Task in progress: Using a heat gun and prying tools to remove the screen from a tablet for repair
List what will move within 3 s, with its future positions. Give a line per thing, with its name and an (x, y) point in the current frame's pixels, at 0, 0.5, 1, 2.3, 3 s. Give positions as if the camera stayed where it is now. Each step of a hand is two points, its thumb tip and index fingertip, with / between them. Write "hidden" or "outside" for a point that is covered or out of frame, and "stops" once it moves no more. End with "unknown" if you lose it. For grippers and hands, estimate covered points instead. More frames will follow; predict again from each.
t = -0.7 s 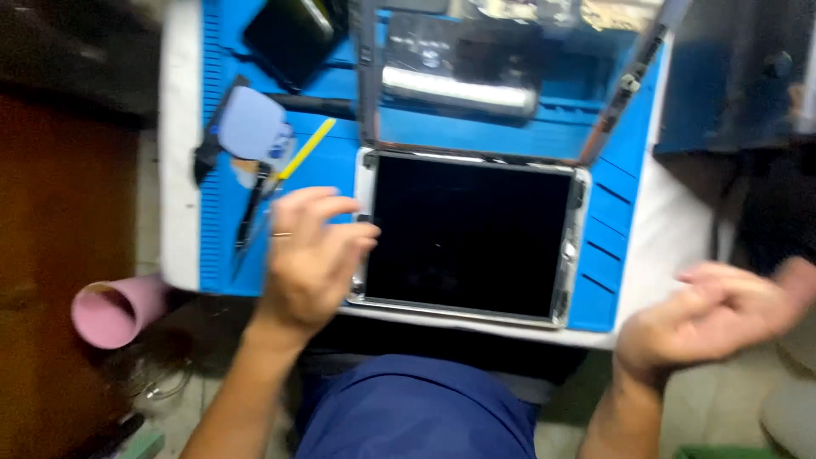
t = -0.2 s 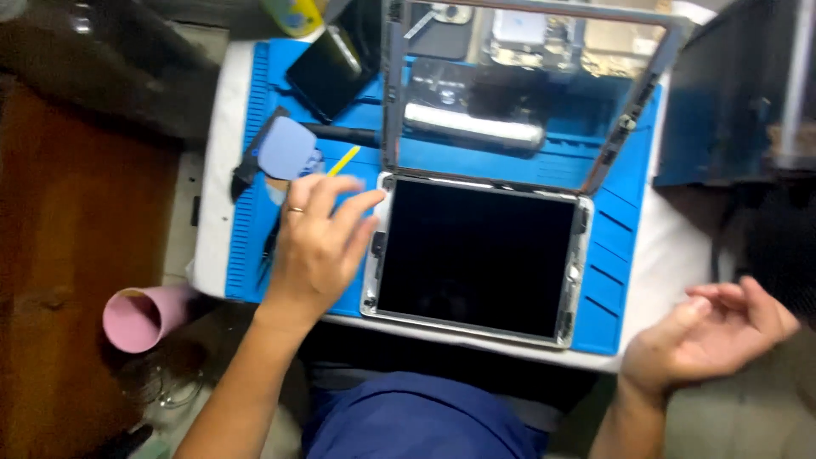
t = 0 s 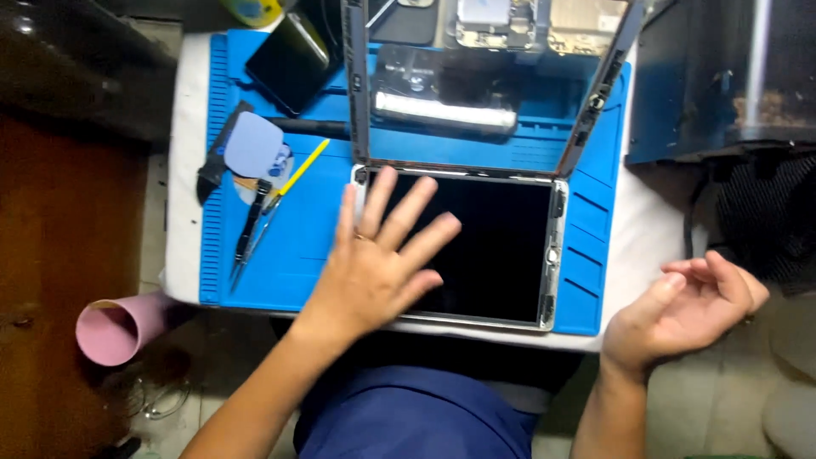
left hand: (438, 279)/(451, 220) (459, 272)/(457, 196) (425, 249)/(400, 255) (239, 228)/(236, 220) (300, 258)/(312, 243)
right hand: (684, 277)/(709, 255) (679, 273)/(688, 255) (680, 275)/(682, 257) (686, 280)/(693, 266) (679, 279)/(680, 264)

